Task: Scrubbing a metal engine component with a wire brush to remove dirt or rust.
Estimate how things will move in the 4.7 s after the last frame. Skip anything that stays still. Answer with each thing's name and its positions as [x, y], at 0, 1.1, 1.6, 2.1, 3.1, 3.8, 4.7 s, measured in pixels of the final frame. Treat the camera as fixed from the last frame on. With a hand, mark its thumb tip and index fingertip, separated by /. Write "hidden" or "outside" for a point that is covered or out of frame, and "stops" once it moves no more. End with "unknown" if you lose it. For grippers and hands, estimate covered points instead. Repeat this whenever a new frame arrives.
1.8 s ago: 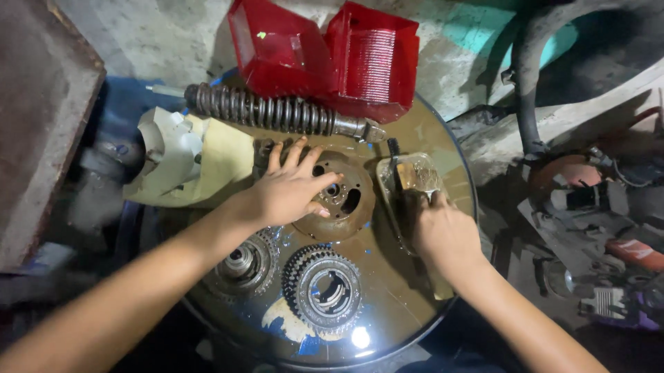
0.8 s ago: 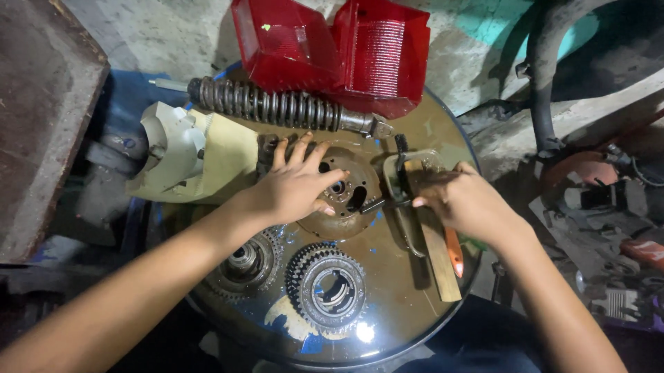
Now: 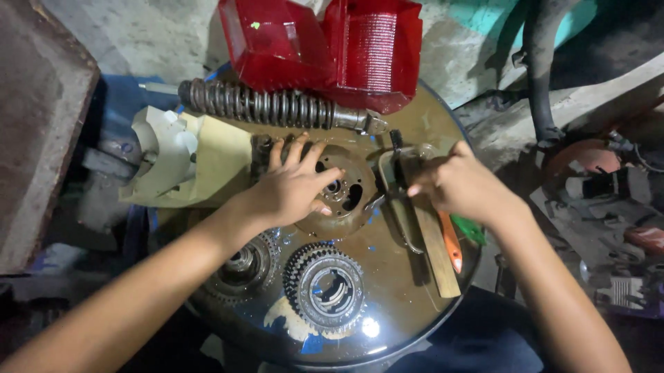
small black wire brush: [392, 194] [375, 214] [372, 214] [394, 198] [364, 225] [358, 232] [378, 225]
left hand: [326, 212]/[334, 178] [328, 229]/[337, 213] [316, 225]/[331, 215] [320, 223]/[328, 217] [328, 226]/[344, 222] [326, 223]/[353, 220] [326, 226]/[335, 221]
right hand: [419, 201]/[417, 196] [394, 214]/[395, 204] [398, 212]/[396, 212] [419, 200]/[423, 198] [393, 228]/[395, 223] [391, 233]/[390, 230] [402, 226]/[403, 222]

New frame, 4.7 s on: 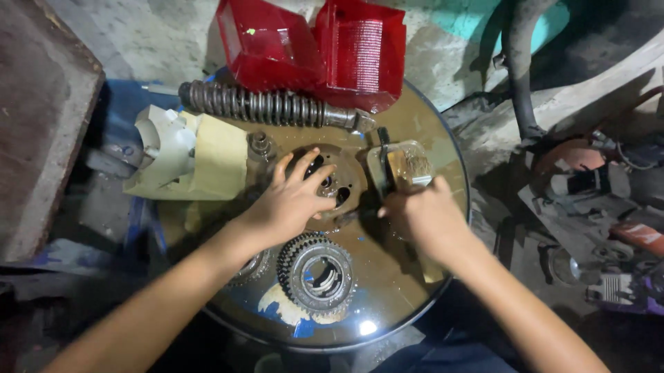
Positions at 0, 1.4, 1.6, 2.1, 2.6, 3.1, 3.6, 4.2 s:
small black wire brush: [363, 214] [366, 210] [364, 214] [352, 224] [363, 215] [361, 216] [348, 226] [347, 225]
right hand: [385, 214]/[386, 211] [394, 209]/[390, 208] [390, 213]/[382, 210] [375, 226]/[376, 225] [386, 214]/[387, 213] [391, 219]/[385, 217] [374, 226]/[373, 231] [374, 225]/[375, 227]

